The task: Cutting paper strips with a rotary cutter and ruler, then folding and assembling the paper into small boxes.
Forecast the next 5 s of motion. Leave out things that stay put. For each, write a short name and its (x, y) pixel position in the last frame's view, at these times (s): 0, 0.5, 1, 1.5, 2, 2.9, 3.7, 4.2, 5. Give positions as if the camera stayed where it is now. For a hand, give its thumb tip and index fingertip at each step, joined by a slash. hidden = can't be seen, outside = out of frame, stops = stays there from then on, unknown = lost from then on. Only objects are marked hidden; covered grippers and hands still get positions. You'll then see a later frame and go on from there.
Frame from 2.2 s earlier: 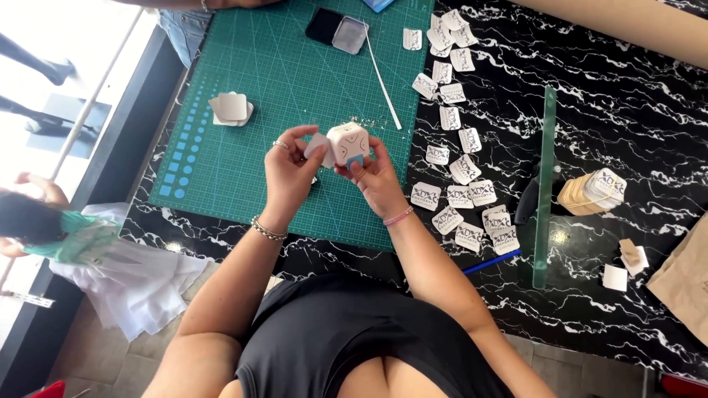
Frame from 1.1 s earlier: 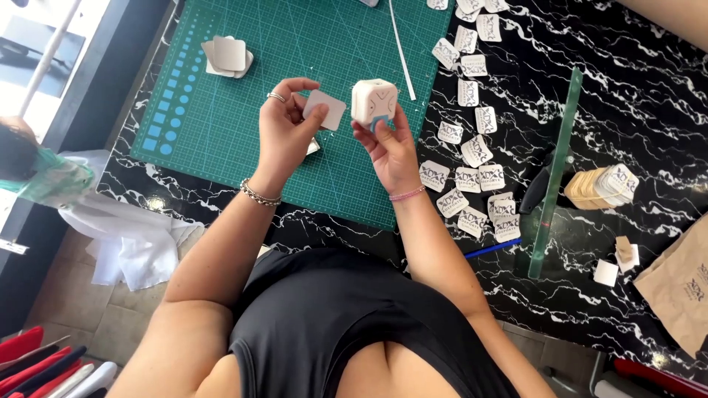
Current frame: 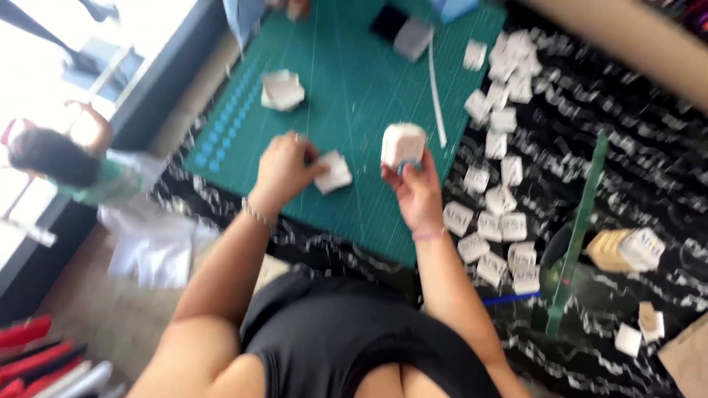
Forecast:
small white paper card: (332, 169) (331, 162) (374, 152) (376, 156) (376, 158) (380, 149) (370, 146) (377, 159) (367, 143)
left hand: (324, 169)/(312, 162) (317, 166)/(312, 163) (364, 147)/(357, 150) (375, 149)/(367, 145) (378, 151)/(369, 142) (376, 140)/(363, 146) (366, 141)/(356, 141) (379, 155)/(364, 154) (369, 146)/(349, 146)
right hand: (408, 163)/(417, 138) (407, 165)/(417, 142) (403, 164)/(416, 140) (395, 168)/(410, 145) (393, 170)/(407, 148) (401, 167)/(416, 143) (401, 167)/(417, 144) (398, 168)/(415, 148) (389, 169)/(408, 146)

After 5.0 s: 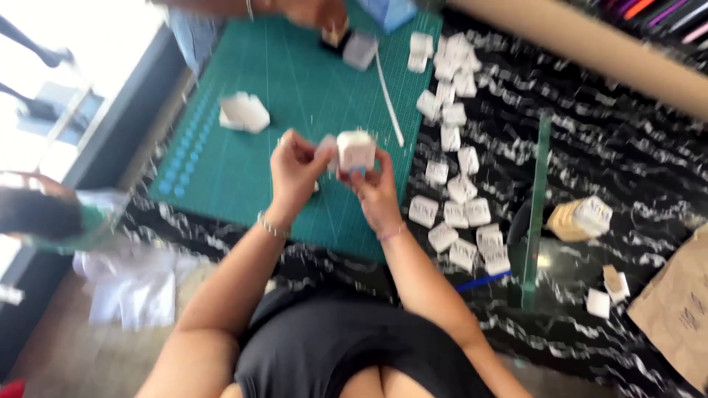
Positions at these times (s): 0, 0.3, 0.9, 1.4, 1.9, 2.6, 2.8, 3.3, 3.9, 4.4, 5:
small white paper card: (327, 151) (331, 166) (263, 122) (256, 122) stops
small white paper card: hidden hidden (297, 175) (298, 186) (335, 158) (337, 163) (339, 164) (334, 150) (335, 156) (336, 157) (331, 151)
left hand: (331, 155)/(312, 157) (337, 165)/(322, 156) (286, 133)/(260, 113) (297, 180)/(291, 171) (332, 149)/(324, 149) (337, 162)/(330, 157) (340, 165)/(335, 154) (331, 145)/(321, 149) (335, 151)/(322, 157) (338, 152)/(322, 158) (329, 149)/(322, 148)
right hand: (354, 174)/(369, 151) (357, 176)/(371, 157) (367, 170)/(376, 146) (369, 167)/(376, 144) (368, 167)/(381, 144) (359, 172)/(371, 149) (363, 173)/(374, 154) (366, 168)/(379, 145) (361, 172)/(373, 150) (361, 172)/(373, 154) (367, 170)/(376, 147)

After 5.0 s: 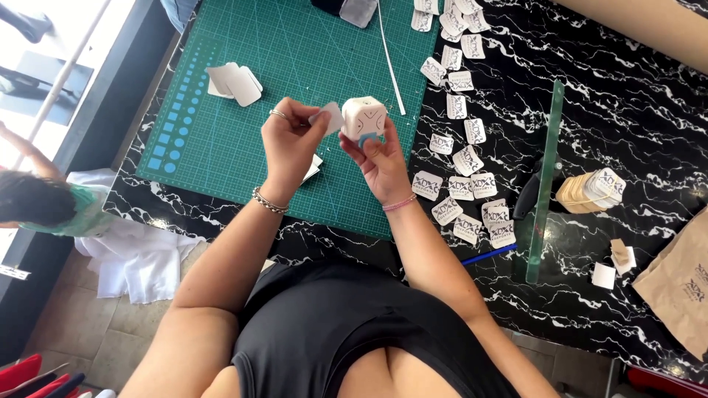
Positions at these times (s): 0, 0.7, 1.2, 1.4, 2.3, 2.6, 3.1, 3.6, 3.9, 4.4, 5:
small white paper card: (327, 118) (335, 136) (324, 121) (330, 129) (232, 80) (243, 88) stops
small white paper card: hidden hidden hidden hidden (294, 167) (294, 167) (301, 168) (306, 134) (331, 126) (334, 129) (331, 120)
left hand: (326, 117)/(318, 115) (337, 134)/(335, 110) (320, 115)/(307, 121) (332, 125)/(316, 131) (242, 82)/(219, 64) (299, 173)/(280, 163) (293, 169)/(285, 169) (305, 132)/(298, 138) (326, 125)/(320, 132) (328, 123)/(323, 129) (328, 121)/(324, 108)

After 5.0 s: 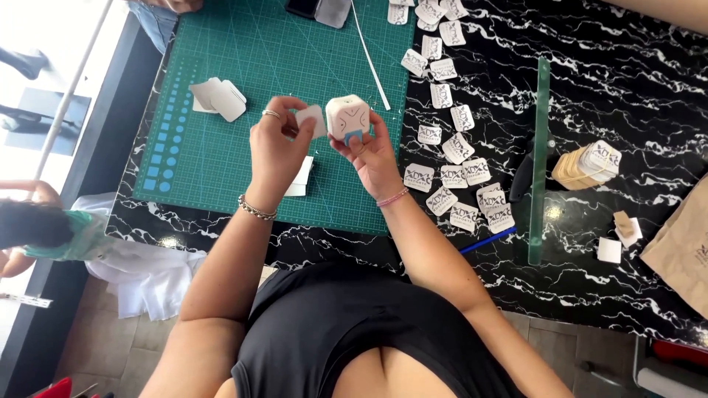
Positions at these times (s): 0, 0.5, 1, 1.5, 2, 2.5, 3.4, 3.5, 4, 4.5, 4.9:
small white paper card: (312, 122) (314, 126) (308, 121) (322, 131) (307, 123) (314, 132) (238, 91) stops
small white paper card: hidden hidden hidden hidden hidden hidden (298, 171) (296, 172) (297, 146) (313, 128) (318, 123)
left hand: (310, 123)/(303, 111) (316, 123)/(299, 126) (305, 118)/(296, 117) (320, 130)/(306, 131) (305, 121)/(292, 123) (316, 127)/(298, 133) (296, 171)/(282, 162) (290, 163)/(282, 161) (290, 132)/(284, 134) (308, 111)/(301, 115) (321, 125)/(316, 122)

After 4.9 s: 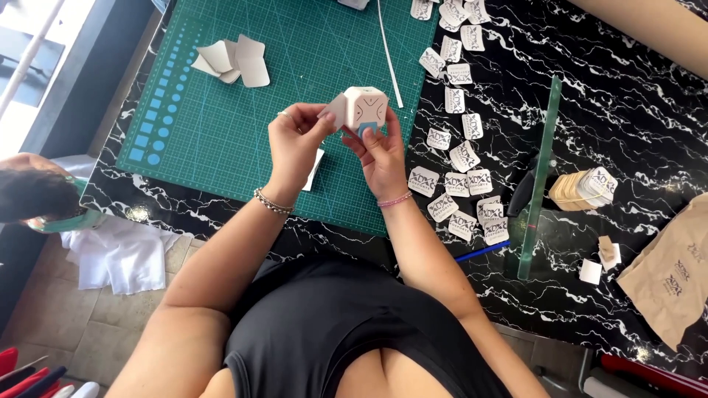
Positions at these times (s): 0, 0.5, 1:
left hand: (337, 115)/(331, 111) (341, 119)/(336, 119) (325, 127)/(323, 121)

